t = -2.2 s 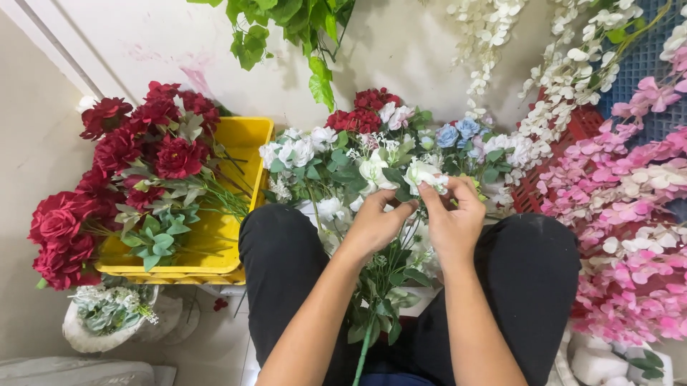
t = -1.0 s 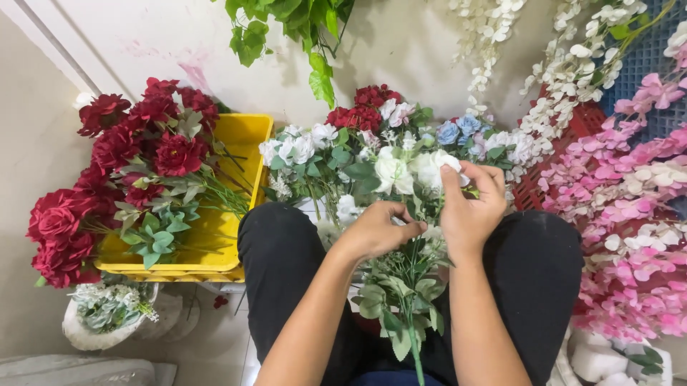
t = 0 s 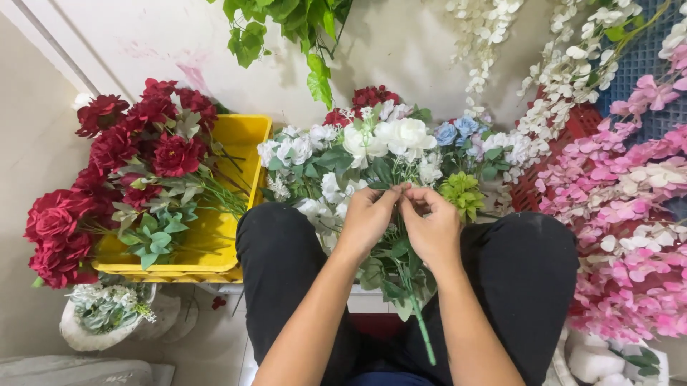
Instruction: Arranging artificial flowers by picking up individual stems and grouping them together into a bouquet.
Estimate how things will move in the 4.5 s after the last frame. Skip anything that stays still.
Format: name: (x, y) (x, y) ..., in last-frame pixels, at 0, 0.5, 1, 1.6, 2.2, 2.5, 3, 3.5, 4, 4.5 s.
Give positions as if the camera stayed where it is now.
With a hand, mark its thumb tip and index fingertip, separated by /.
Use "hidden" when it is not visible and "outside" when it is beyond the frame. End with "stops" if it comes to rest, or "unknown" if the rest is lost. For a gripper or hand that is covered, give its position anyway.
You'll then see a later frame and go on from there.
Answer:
white artificial flower bouquet: (391, 193) (394, 185) (388, 180) (381, 189) (382, 198) (390, 209) (407, 219) (404, 220) (397, 220) (406, 219)
left hand: (398, 189)/(408, 203) (401, 180)/(376, 171) (389, 186)/(402, 176) (390, 182)/(391, 184) (381, 187)/(381, 179) (389, 195)/(393, 183) (408, 202)/(403, 197) (403, 188)/(409, 166) (390, 175)/(384, 174) (397, 195)/(403, 182)
right hand: (401, 199)/(402, 198) (410, 192)/(409, 199) (404, 194)/(405, 200) (385, 215)/(394, 220) (415, 204)/(415, 184) (403, 196)/(399, 184) (416, 184)/(415, 186) (405, 191)/(408, 191) (404, 194)/(404, 201) (409, 190)/(410, 182)

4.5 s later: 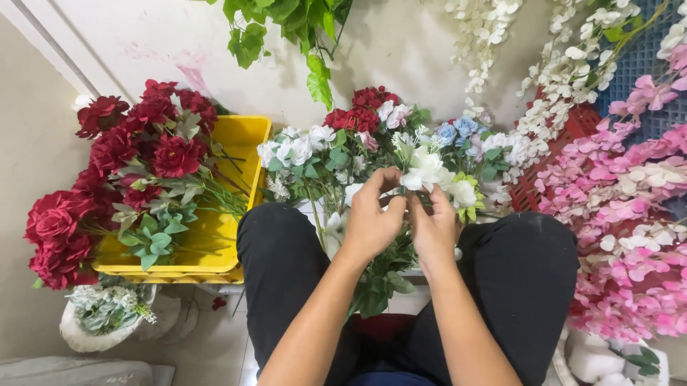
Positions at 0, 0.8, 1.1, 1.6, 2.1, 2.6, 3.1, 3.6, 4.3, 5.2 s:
white artificial flower bouquet: (406, 220) (395, 220) (392, 218) (395, 225) (404, 238) (411, 225) (414, 224) (398, 231) (395, 246) (395, 245)
left hand: (397, 195)/(403, 182) (377, 178)/(385, 175) (380, 180)/(384, 171) (396, 185)/(399, 189) (407, 197)/(409, 201) (409, 234)/(408, 237) (399, 253)/(400, 252) (396, 217)/(408, 213) (392, 190)/(390, 179) (388, 185)/(388, 182)
right hand: (409, 191)/(410, 183) (409, 194)/(406, 183) (401, 190)/(404, 188) (404, 186)/(408, 188) (406, 177)/(411, 190) (434, 152)/(441, 167) (435, 156)/(430, 172) (407, 191)/(394, 186) (403, 212)/(408, 154) (396, 200)/(395, 212)

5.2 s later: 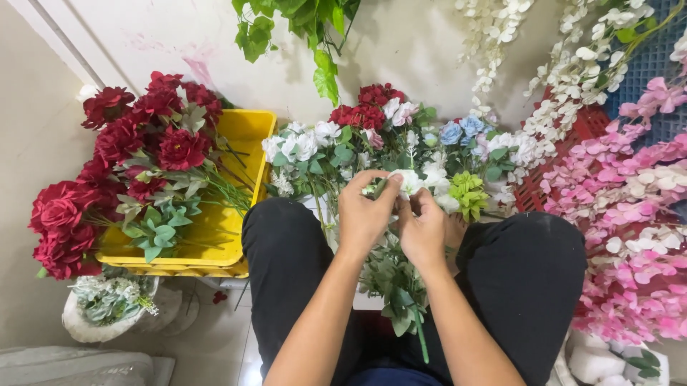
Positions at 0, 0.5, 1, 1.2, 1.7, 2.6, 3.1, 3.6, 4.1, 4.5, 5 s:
white artificial flower bouquet: (399, 241) (393, 235) (401, 235) (392, 232) (385, 222) (385, 199) (377, 186) (378, 168) (368, 166) (405, 149) (407, 142)
left hand: (394, 181)/(394, 178) (387, 179)/(388, 180) (379, 172)/(382, 173) (383, 174)/(384, 175) (368, 159)/(368, 157) (377, 178)/(373, 184) (373, 170)/(367, 164) (378, 177)/(383, 172) (369, 171)/(375, 166) (407, 199)/(392, 197) (392, 213)/(384, 199)
right hand: (401, 196)/(399, 209) (390, 209)/(393, 217) (394, 194)/(390, 196) (385, 204)/(384, 208) (382, 217)/(379, 229) (381, 215)/(392, 228) (379, 229)/(384, 232) (386, 216)/(389, 214) (373, 216)/(385, 204) (399, 196)/(404, 190) (404, 188)/(417, 185)

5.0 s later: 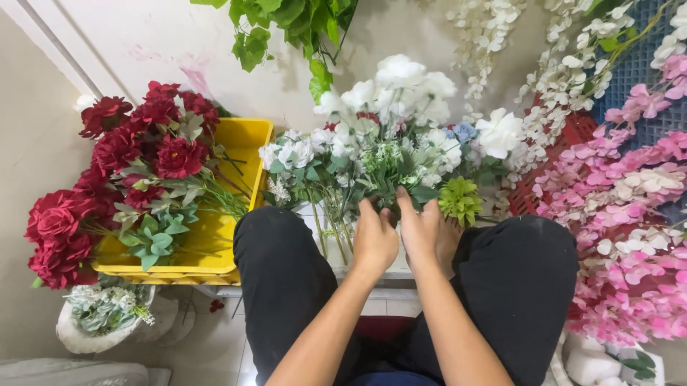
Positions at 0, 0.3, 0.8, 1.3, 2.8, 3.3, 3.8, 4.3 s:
white artificial flower bouquet: (399, 145) (423, 150) (457, 167) (385, 191) (346, 178) (348, 182) (348, 183) (357, 184)
left hand: (385, 213)/(378, 200) (391, 218)/(390, 202) (408, 234)/(406, 232) (410, 177)/(350, 176) (349, 151)/(336, 150) (332, 145)/(335, 155) (337, 148)/(350, 161) (346, 147)/(365, 155)
right hand: (397, 189)/(410, 186) (429, 167)/(421, 175) (438, 184)/(440, 191) (370, 216)/(396, 214) (391, 214)/(402, 196) (394, 245)/(393, 253) (389, 257)/(382, 257) (388, 263)/(403, 272)

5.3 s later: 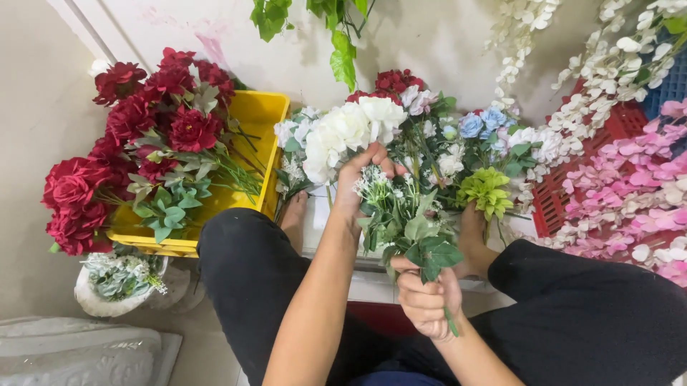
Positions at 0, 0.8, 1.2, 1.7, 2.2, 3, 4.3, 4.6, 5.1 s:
left hand: (371, 145)/(373, 160) (381, 154)/(389, 166) (375, 154)/(384, 169) (377, 156)/(391, 171) (381, 142)/(390, 171) (392, 146)/(403, 156) (386, 134)/(388, 148) (398, 148)/(401, 158) (382, 150)/(390, 156)
right hand: (426, 265)/(424, 263) (410, 283)/(409, 267) (403, 268)/(397, 260) (418, 247)/(408, 262) (420, 249)/(418, 271) (426, 238)/(416, 259) (401, 227)/(412, 230) (456, 250)/(431, 263) (410, 249)/(427, 278)

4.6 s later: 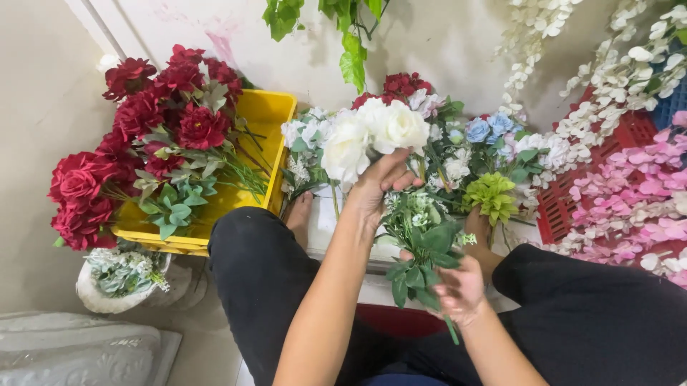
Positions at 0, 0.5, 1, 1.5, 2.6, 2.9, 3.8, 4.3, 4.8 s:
white artificial flower bouquet: (397, 188) (386, 186) (394, 188) (391, 189) (385, 197) (389, 192) (402, 175) (405, 197) (399, 195)
left hand: (403, 152)/(405, 162) (385, 154)/(394, 160) (390, 161)/(401, 169) (384, 163)/(394, 170) (379, 171)/(396, 170) (386, 174)/(396, 174) (392, 196)/(376, 170) (419, 237)/(419, 183) (415, 211)/(419, 198)
right hand: (456, 254)/(433, 267) (411, 253)/(428, 282) (410, 236)/(423, 264) (426, 252)/(415, 272) (415, 256)/(408, 258) (417, 239)/(412, 252) (399, 181)/(436, 149) (408, 201)/(432, 182) (414, 220)/(419, 188)

